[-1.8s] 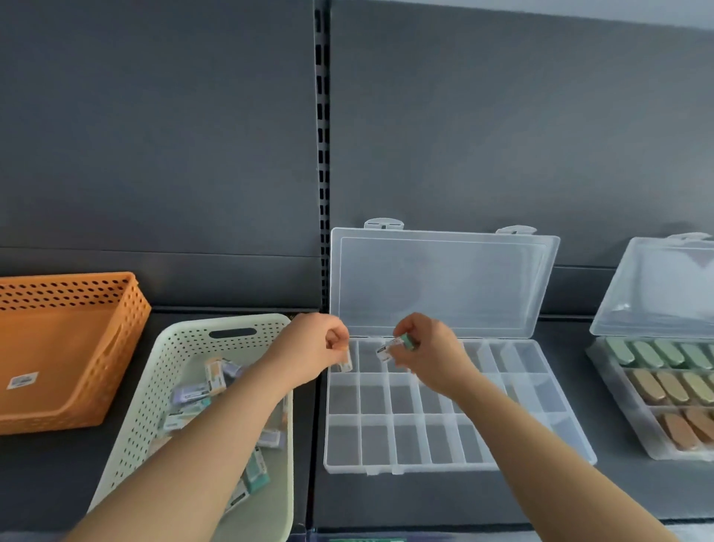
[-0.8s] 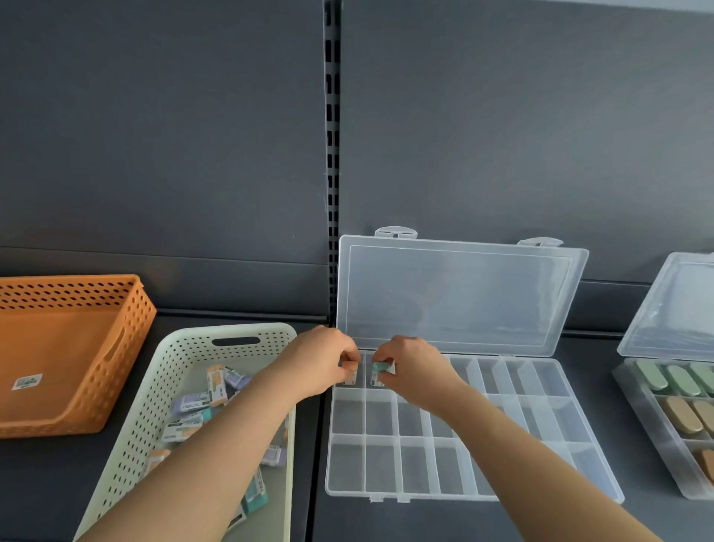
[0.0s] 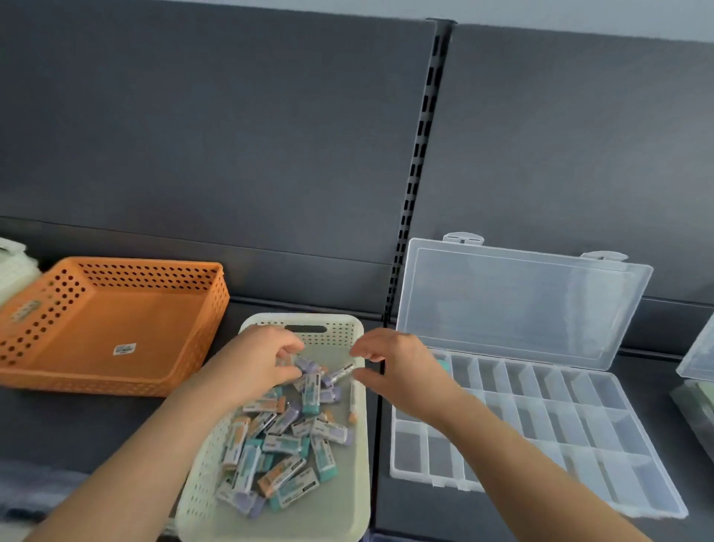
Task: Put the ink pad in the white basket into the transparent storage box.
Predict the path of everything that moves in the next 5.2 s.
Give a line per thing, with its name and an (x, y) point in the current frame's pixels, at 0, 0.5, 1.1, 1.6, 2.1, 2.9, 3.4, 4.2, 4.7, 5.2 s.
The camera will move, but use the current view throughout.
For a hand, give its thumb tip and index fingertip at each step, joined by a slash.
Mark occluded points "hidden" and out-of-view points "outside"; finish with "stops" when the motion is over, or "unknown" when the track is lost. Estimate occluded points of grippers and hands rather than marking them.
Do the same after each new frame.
orange ink pad: hidden hidden (308, 378) (416, 389) (412, 402) (406, 407) stops
teal ink pad: hidden (314, 393) (371, 360) (453, 388) (442, 408) hidden hidden hidden (443, 410) (443, 410)
purple ink pad: hidden hidden hidden (307, 358) (307, 358) (307, 358) (307, 358) (311, 362) (362, 334) (480, 364)
purple ink pad: hidden hidden hidden hidden hidden hidden (332, 376) (326, 379) (427, 361) (510, 372)
left hand: (302, 369)/(309, 344) (278, 407)/(290, 380) (316, 367)/(333, 351) (417, 389)/(425, 389) (422, 392)/(423, 391) (328, 362)/(338, 345) (283, 380)/(298, 365) (313, 362)/(315, 354) (368, 340)/(373, 327) (482, 356)/(479, 361)
right hand: (355, 367)/(347, 350) (300, 412)/(300, 381) (388, 364)/(367, 351) (467, 391)/(453, 379) (444, 402)/(434, 393) (391, 367)/(382, 351) (333, 375)/(323, 373) (333, 370)/(322, 370) (431, 359)/(420, 338) (519, 371)/(513, 366)

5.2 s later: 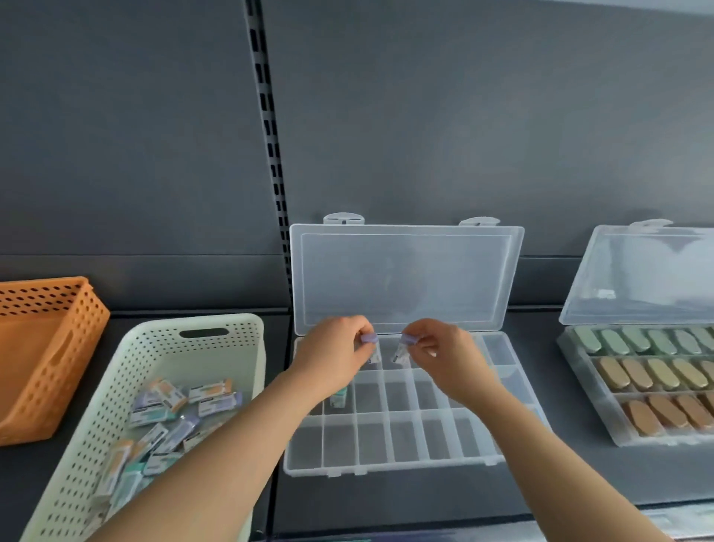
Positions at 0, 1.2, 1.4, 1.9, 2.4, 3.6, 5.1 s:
orange ink pad: (168, 393) (168, 393) (168, 393) (168, 396) (168, 398) (411, 338) (421, 355)
orange ink pad: (210, 390) (210, 390) (210, 390) (208, 388) (206, 386) (453, 341) hidden
left hand: (372, 337)/(372, 342) (375, 347)/(371, 345) (378, 348)/(371, 346) (206, 367)/(210, 340) (163, 391)/(177, 380) (406, 338)/(406, 336) (406, 338)/(397, 314)
right hand: (411, 345)/(404, 341) (393, 345)/(392, 345) (395, 346)/(393, 343) (269, 360)/(257, 339) (204, 383)/(202, 370) (463, 335)/(456, 329) (433, 340)/(423, 318)

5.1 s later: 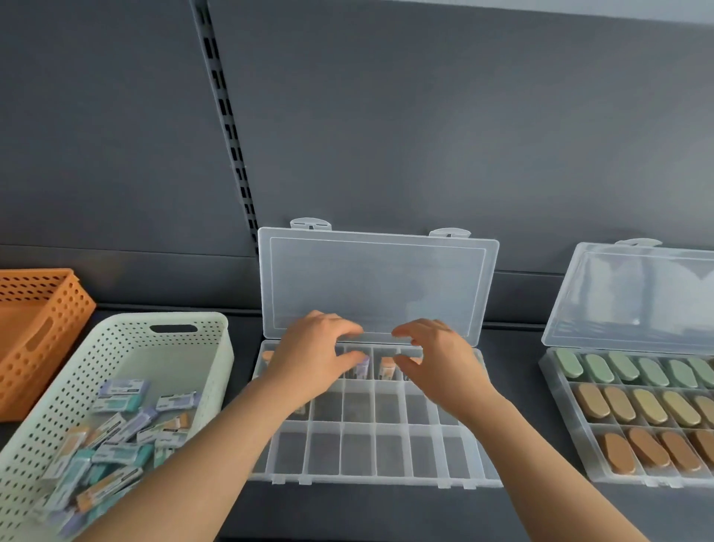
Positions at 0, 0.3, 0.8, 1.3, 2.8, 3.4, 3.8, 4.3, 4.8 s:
purple ink pad: (177, 401) (177, 401) (177, 401) (168, 382) (460, 360) (444, 369) stops
purple ink pad: (123, 388) (123, 388) (123, 388) (133, 384) (364, 346) (417, 358) (466, 351) (486, 365) (475, 371)
left hand: (367, 348)/(363, 323) (202, 366)/(209, 336) (118, 389)/(144, 359) (137, 400)/(150, 375) (366, 344)/(378, 334) (414, 357)/(418, 341) (443, 365)/(439, 342) (422, 364)/(421, 355) (421, 364)/(420, 351)
right hand: (397, 352)/(390, 328) (263, 357)/(256, 336) (171, 397)/(178, 384) (165, 383)/(167, 380) (466, 353)/(453, 349) (450, 359)/(444, 341) (474, 345)/(471, 344) (499, 359)/(482, 364) (492, 370)/(488, 380)

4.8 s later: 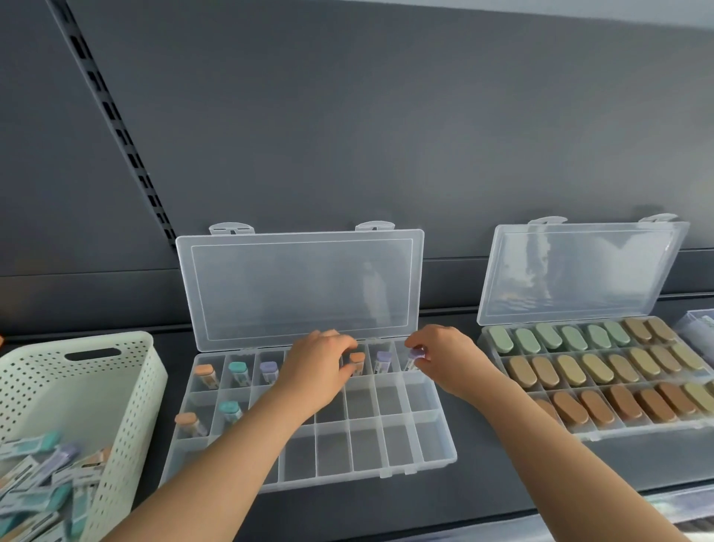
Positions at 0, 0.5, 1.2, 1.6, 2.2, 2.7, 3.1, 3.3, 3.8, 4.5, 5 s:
teal ink pad: (31, 500) (31, 500) (31, 500) (47, 498) (126, 394) (261, 402) (266, 405) (266, 406) (259, 411) stops
purple ink pad: hidden hidden hidden (61, 467) (242, 370) (303, 397) (299, 407) (296, 409) (289, 412) stops
orange ink pad: (88, 465) (88, 465) (88, 465) (88, 465) (88, 465) (88, 465) (88, 465) (88, 465) (83, 467) (76, 469) (90, 426)
purple ink pad: (49, 466) (49, 466) (49, 466) (49, 466) (49, 466) (49, 466) (49, 466) (49, 466) (49, 466) (49, 466) (67, 455)
left hand: (360, 358)/(360, 345) (251, 364)/(252, 350) outside/(28, 437) (32, 513)/(62, 473) (137, 393)/(139, 374) (268, 402)/(271, 387) (276, 404)/(279, 386) (277, 406)/(278, 389) (188, 386)/(196, 372) outside (66, 474)/(79, 446)
right hand: (429, 355)/(426, 364) (305, 359)/(301, 355) (63, 476)/(69, 459) (71, 460)/(80, 440) (239, 368)/(238, 348) (319, 389)/(309, 377) (301, 396)/(300, 394) (296, 396)/(297, 393) (257, 376)/(250, 357) (70, 467)/(80, 455) (79, 423)/(84, 408)

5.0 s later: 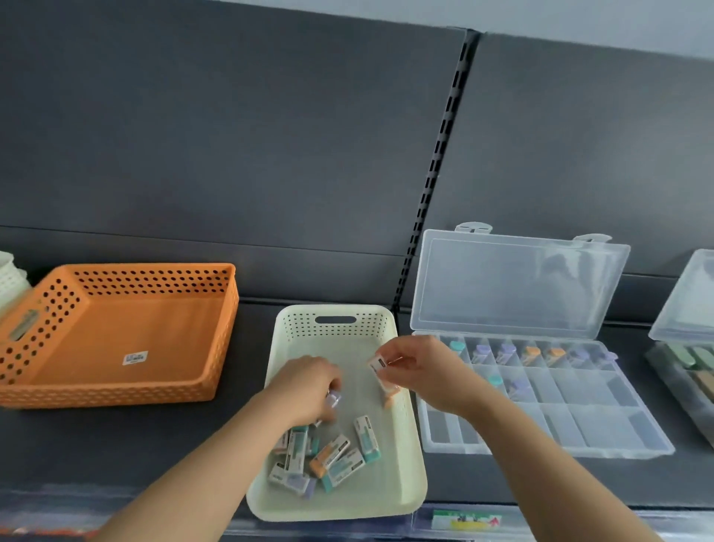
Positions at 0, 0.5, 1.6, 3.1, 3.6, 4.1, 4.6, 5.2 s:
orange ink pad: (385, 374) (473, 360) (441, 419) stops
purple ink pad: (332, 398) (374, 367) (471, 368) (545, 389) stops
teal ink pad: (299, 385) (299, 385) (299, 385) hidden (318, 381) (308, 376) (423, 349) (596, 371)
teal ink pad: (367, 438) (367, 438) (367, 438) (367, 438) (367, 438) (362, 437) (483, 348) (623, 373)
left hand: (337, 413)/(339, 392) (383, 361)/(380, 351) (485, 368)/(476, 354) (327, 368)/(327, 347) (316, 383)/(323, 374) (321, 384)/(320, 375) (423, 350)/(419, 340) (586, 370)/(589, 362)
right hand: (380, 370)/(374, 360) (473, 363)/(457, 348) (471, 388)/(469, 360) (400, 369)/(387, 354) (355, 416)/(344, 393) (360, 445)/(349, 410) (478, 357)/(477, 343) (621, 376)/(618, 365)

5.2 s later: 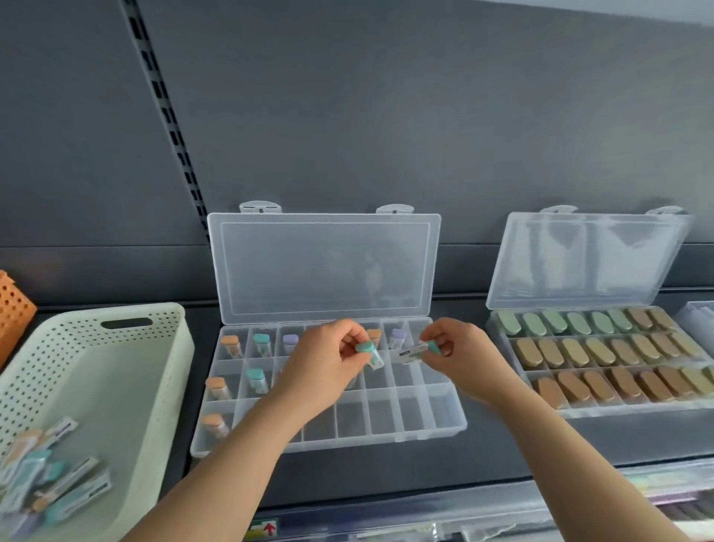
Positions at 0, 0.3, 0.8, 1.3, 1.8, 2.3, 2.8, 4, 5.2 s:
purple ink pad: (317, 379) (317, 379) (317, 379) (317, 379) (317, 379) (319, 379) (358, 341) (237, 390) (246, 427)
purple ink pad: (348, 376) (348, 376) (348, 376) (348, 376) (349, 361) (332, 369) (376, 338) (338, 384) (290, 422)
teal ink pad: (370, 354) (299, 363) (298, 356) (300, 356) (274, 359) (268, 360) (318, 373) (314, 378) (314, 378)
teal ink pad: (418, 351) (362, 362) (376, 343) (375, 372) stops
left hand: (369, 353)/(370, 344) (296, 364)/(298, 357) (298, 352)/(300, 347) (299, 352)/(299, 343) (271, 355)/(272, 346) (267, 355)/(267, 344) (325, 364)/(326, 354) (239, 394)/(241, 394) (260, 416)/(257, 407)
right hand: (423, 354)/(421, 343) (372, 360)/(363, 349) (387, 339)/(369, 334) (374, 366)/(364, 350) (346, 349)/(333, 353) (310, 372)/(317, 369) (360, 327)/(360, 329) (343, 372)/(330, 372) (281, 413)/(284, 407)

